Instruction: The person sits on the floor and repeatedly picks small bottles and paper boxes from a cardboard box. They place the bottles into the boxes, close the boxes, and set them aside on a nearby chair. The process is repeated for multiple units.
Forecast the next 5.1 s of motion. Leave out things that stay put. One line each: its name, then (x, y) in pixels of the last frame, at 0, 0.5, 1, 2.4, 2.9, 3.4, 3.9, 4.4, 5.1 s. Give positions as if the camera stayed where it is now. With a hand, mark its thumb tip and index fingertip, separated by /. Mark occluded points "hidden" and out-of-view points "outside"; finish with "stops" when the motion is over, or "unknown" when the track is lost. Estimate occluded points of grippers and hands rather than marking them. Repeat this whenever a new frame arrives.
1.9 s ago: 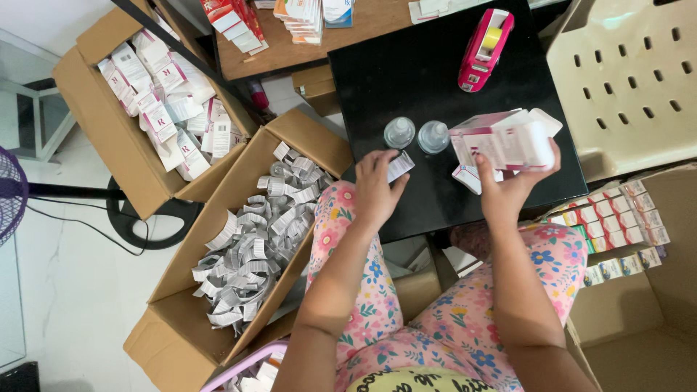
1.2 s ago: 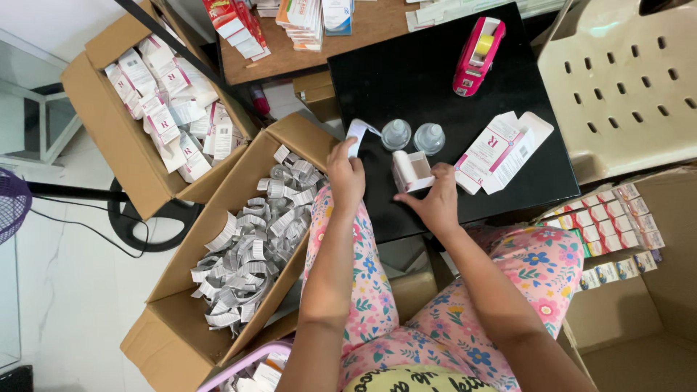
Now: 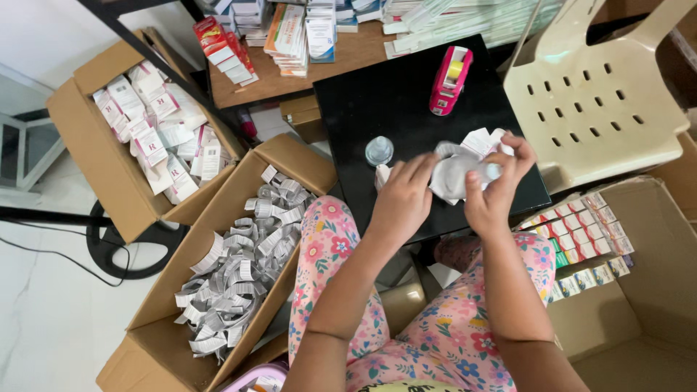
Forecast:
white and pink paper box: (382, 177) (382, 177) (382, 177) (382, 177) (382, 177) (390, 185) (387, 190) (384, 197) (378, 195)
small clear plastic bottle: (463, 175) (465, 182) (440, 168) (436, 167) (440, 152) (413, 172) (414, 165) (416, 164) (385, 194)
curled white paper label: (444, 172) (445, 192) (436, 194) (432, 186) (433, 164) (413, 186) (416, 172) (411, 173) hidden
left hand: (426, 187)/(438, 152) (459, 214)/(452, 164) (435, 188)/(426, 147) (435, 198)/(421, 144) (400, 211)/(366, 168) (399, 204)/(379, 167) (394, 195)/(382, 167) (396, 198)/(394, 172) (382, 211)/(386, 169)
right hand: (468, 168)/(485, 162) (480, 168)/(484, 160) (474, 172)/(464, 151) (439, 193)/(457, 153) (447, 171)/(455, 141) (424, 189)/(425, 160) (433, 177)/(424, 155) (421, 182)/(433, 157) (399, 211)/(392, 179)

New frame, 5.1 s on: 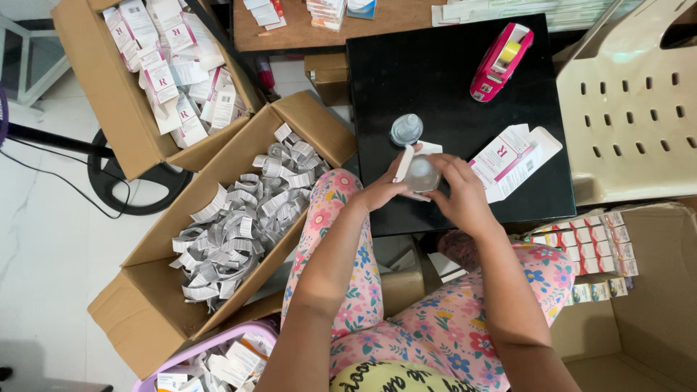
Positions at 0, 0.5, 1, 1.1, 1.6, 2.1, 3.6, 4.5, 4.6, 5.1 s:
white and pink paper box: (415, 174) (418, 175) (422, 176) (422, 176) (425, 178) (426, 178) (430, 179) stops
right hand: (429, 194)/(429, 159) (430, 200)/(429, 166) (429, 200)/(430, 165) (430, 199)/(432, 166) (436, 190)/(429, 170) (443, 191)/(433, 177) (439, 207)/(431, 188) (471, 173)/(477, 167) (453, 171)/(455, 164) (442, 182)/(445, 172)

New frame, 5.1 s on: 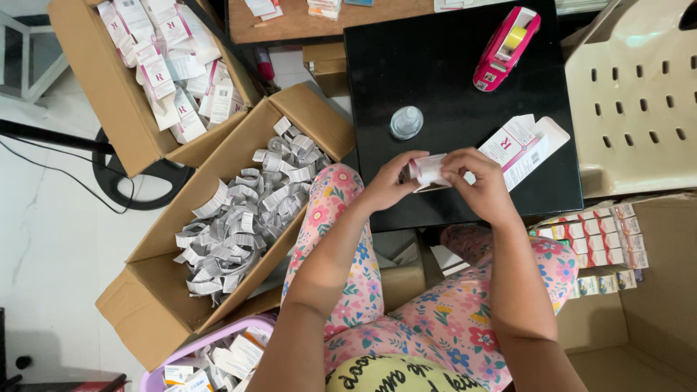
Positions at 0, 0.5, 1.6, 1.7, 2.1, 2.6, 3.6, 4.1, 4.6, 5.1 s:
white and pink paper box: (430, 171) (427, 168) (443, 167) (476, 146) (649, 112) (638, 90) (619, 80) stops
white and pink paper box: (522, 150) (522, 150) (522, 150) (522, 150) (522, 150) (522, 150) (455, 162) (441, 155) (425, 161) (434, 173)
left hand: (420, 185)/(425, 153) (419, 188)/(423, 147) (425, 176)/(420, 143) (424, 170)/(417, 139) (432, 173)/(432, 152) (443, 186)/(445, 170) (446, 192)/(425, 151) (444, 200)/(421, 143) (440, 190)/(408, 145) (437, 200)/(424, 155)
right hand: (442, 176)/(445, 165) (441, 178)/(444, 170) (447, 184)/(461, 164) (477, 165)/(503, 146) (629, 118)/(673, 124) (606, 107)/(655, 90) (456, 174)/(491, 144) (442, 189)/(465, 151) (439, 190)/(446, 161) (466, 168)/(467, 158)

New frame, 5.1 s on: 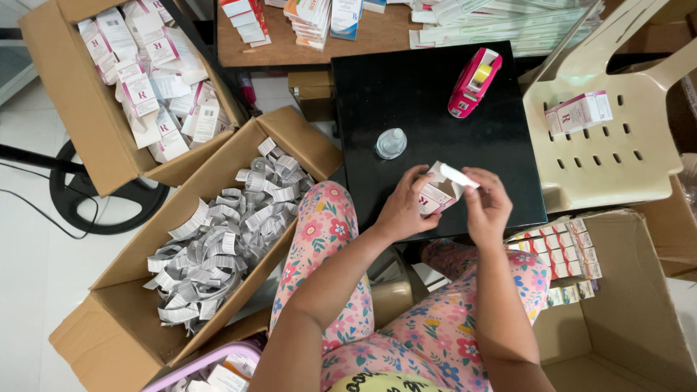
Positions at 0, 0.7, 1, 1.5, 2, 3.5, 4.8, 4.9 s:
white and pink paper box: (440, 189) (437, 191) (498, 170) (435, 171) (404, 186) (450, 168) (493, 148) (493, 148)
curled white paper label: hidden hidden hidden hidden hidden (350, 145) (386, 155) (390, 159)
left hand: (437, 215)/(429, 173) (436, 220)/(422, 157) (427, 199)/(407, 146) (429, 206)/(404, 166) (291, 193)/(290, 180) (331, 124)/(338, 135) (381, 162)/(379, 155) (386, 165)/(383, 158)
right hand: (467, 186)/(468, 176) (452, 195)/(457, 181) (503, 178)/(486, 169) (474, 176)/(466, 172) (450, 190)/(465, 182) (431, 179)/(483, 170) (416, 142)/(414, 135) (415, 150)/(415, 137)

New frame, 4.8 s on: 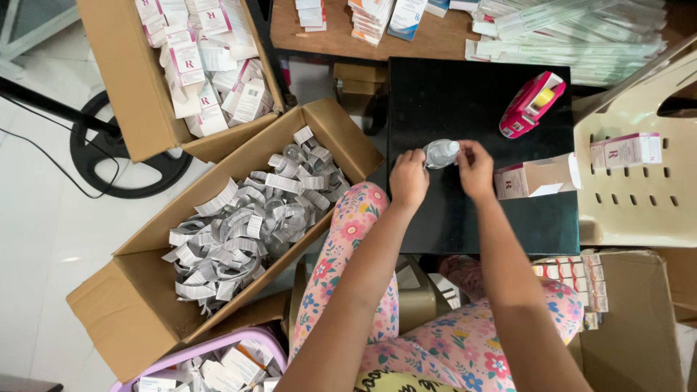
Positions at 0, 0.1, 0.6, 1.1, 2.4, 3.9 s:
white and pink paper box: (536, 177) (536, 177) (536, 177) (536, 177) (462, 194) (475, 202)
small clear plastic bottle: (440, 154) (442, 155) (460, 173) (539, 179) (476, 200) hidden
curled white paper label: (428, 161) (431, 165) (451, 180) (520, 175) (457, 197) hidden
left hand: (424, 167)/(423, 160) (427, 170)/(426, 163) (439, 195)/(442, 178) (503, 207)/(505, 168) (448, 212)/(477, 171) (452, 220)/(478, 176)
right hand: (459, 152)/(458, 145) (457, 160)/(459, 147) (447, 188)/(484, 165) (521, 196)/(543, 178) (474, 217)/(485, 181) (485, 216)/(478, 188)

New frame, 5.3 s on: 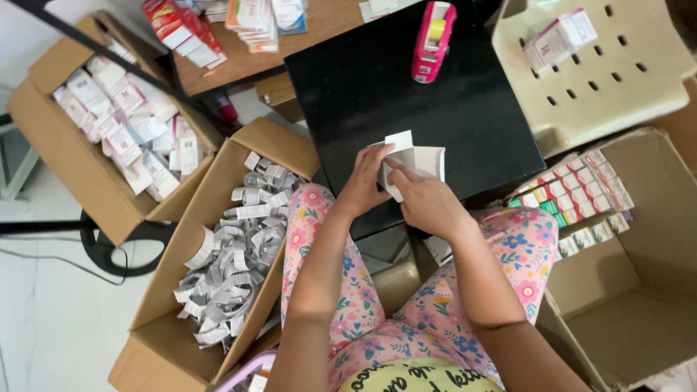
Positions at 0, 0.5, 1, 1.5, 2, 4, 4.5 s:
white and pink paper box: (408, 166) (412, 166) (402, 162) (403, 161) (399, 158) (581, 59) hidden
left hand: (393, 191)/(392, 145) (393, 196)/(398, 148) (392, 190)/(383, 136) (389, 189)/(386, 139) (388, 184)/(379, 136) (396, 169)/(374, 141) (322, 146)/(299, 128)
right hand: (407, 200)/(396, 183) (402, 198)/(389, 178) (412, 195)/(395, 184) (397, 206)/(389, 190) (394, 200)/(384, 187) (576, 81)/(606, 50) (337, 139)/(335, 126)

